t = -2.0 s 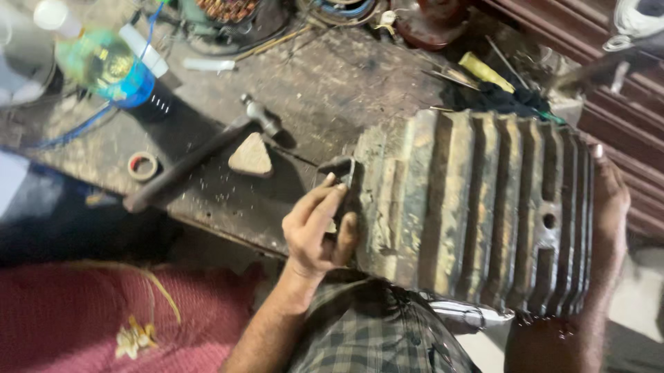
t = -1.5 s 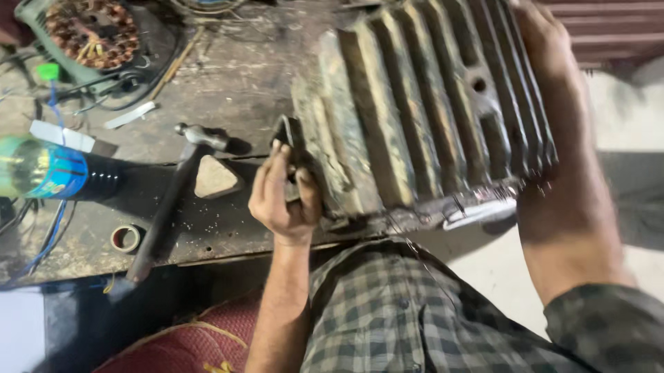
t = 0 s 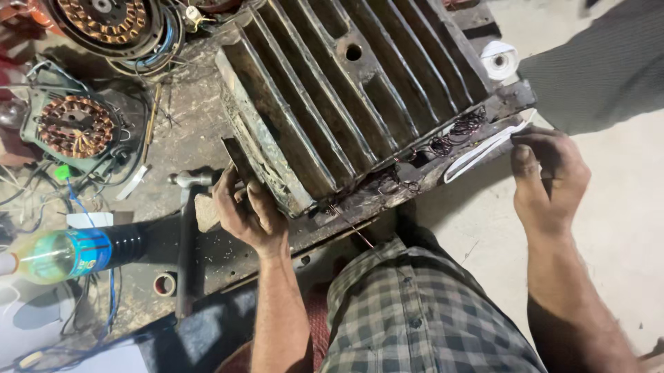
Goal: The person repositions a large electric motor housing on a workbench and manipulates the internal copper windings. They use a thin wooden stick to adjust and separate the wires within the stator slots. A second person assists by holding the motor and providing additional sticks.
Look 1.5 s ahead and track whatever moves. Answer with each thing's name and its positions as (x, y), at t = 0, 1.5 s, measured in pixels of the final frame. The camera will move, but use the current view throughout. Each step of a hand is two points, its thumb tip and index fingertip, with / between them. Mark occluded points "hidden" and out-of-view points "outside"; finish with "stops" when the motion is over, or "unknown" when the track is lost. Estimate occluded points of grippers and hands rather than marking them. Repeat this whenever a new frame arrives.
large finned motor housing with copper windings: (353, 93) (401, 99)
left hand: (249, 186)/(234, 168) (404, 220)/(336, 174)
right hand: (518, 148)/(520, 144) (506, 150)/(508, 91)

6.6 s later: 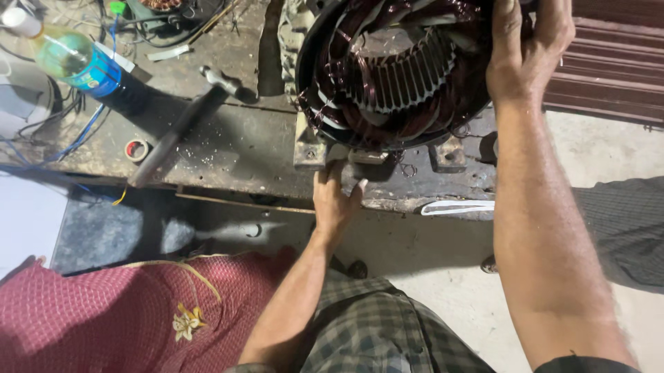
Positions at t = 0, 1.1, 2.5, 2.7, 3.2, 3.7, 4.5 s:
large finned motor housing with copper windings: (392, 57) (395, 56) (408, 56) (408, 53) (406, 53) (378, 52) (375, 45)
left hand: (361, 182)/(344, 159) (388, 158)/(358, 138) (286, 19)/outside (289, 20)/outside (275, 43)/(285, 19) (256, 78)/(255, 53) (241, 79)/(236, 48)
right hand: outside (511, 7)/outside (491, 141)/(495, 125) (485, 140)/(474, 143) (478, 137)/(468, 145) (463, 99)/(457, 104) (465, 129)/(476, 113)

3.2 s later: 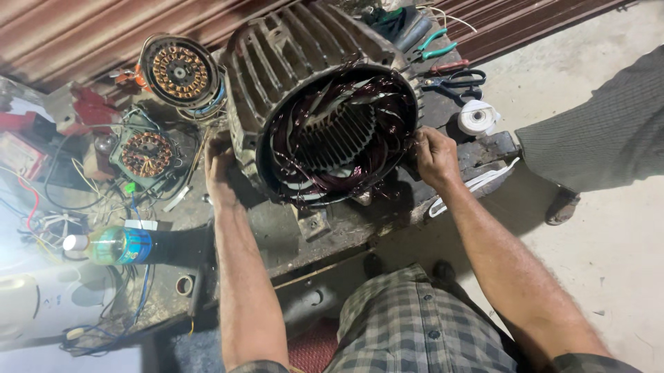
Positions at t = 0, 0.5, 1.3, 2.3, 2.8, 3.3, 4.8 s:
large finned motor housing with copper windings: (324, 106) (301, 118) (292, 119) (285, 131) stops
left hand: (228, 155)/(226, 136) (226, 187)/(217, 170) (216, 192)/(204, 174) (203, 197)/(190, 190) (335, 262)/(330, 260) (376, 234)/(369, 230) (392, 206)/(395, 198)
right hand: (420, 131)/(418, 139) (393, 108)/(393, 113) (407, 129)/(411, 111) (357, 216)/(359, 170) (370, 200)/(374, 182) (389, 181)/(381, 174) (378, 190)/(371, 163)

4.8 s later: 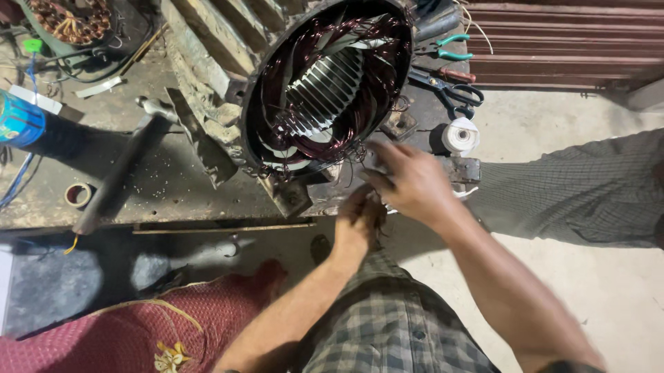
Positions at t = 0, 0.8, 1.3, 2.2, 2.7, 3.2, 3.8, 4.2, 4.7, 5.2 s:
left hand: (376, 198)/(381, 191) (339, 153)/(350, 148) (358, 160)/(361, 151) (348, 190)/(354, 185) (364, 137)/(366, 131) (374, 120)/(368, 123) (377, 140)/(378, 140) (412, 221)/(415, 216) (370, 121)/(376, 136) (366, 112)/(367, 132)
right hand: (374, 178)/(378, 146) (371, 174)/(362, 167) (424, 245)/(421, 242) (414, 216)/(420, 230) (400, 115)/(401, 108) (382, 167)/(394, 144) (433, 178)/(444, 166) (360, 116)/(362, 114) (429, 206)/(422, 201) (461, 225)/(455, 216)

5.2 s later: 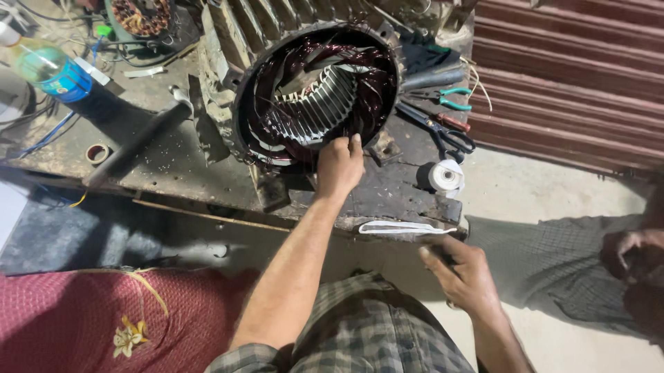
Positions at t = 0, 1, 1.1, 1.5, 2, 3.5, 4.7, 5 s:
left hand: (358, 133)/(358, 152) (361, 185)/(356, 201) (356, 162)/(360, 170) (372, 127)/(372, 142) (373, 150)/(373, 168) (400, 187)/(403, 214) (361, 125)/(369, 112) (356, 138)/(370, 124)
right hand: (426, 254)/(423, 245) (384, 124)/(375, 110) (383, 127)/(375, 113) (359, 171)/(382, 159) (440, 162)/(440, 162) (395, 154)/(419, 157) (441, 164)/(449, 154) (386, 122)/(366, 112)

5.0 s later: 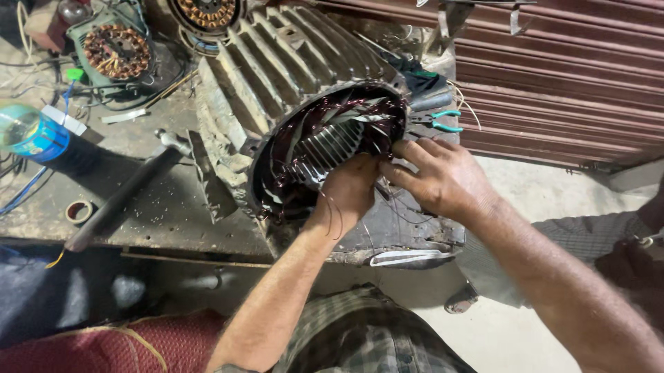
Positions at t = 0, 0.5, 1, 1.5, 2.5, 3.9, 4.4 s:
left hand: (367, 180)/(381, 166) (351, 159)/(362, 141) (381, 141)/(382, 148) (374, 140)/(381, 145) (392, 266)/(396, 274) (367, 227)/(369, 234) (349, 240)/(352, 238)
right hand: (405, 173)/(385, 165) (396, 175)/(378, 169) (389, 185)/(398, 170) (385, 215)/(410, 196) (356, 155)/(362, 152) (394, 152)/(395, 139) (392, 122)/(377, 109)

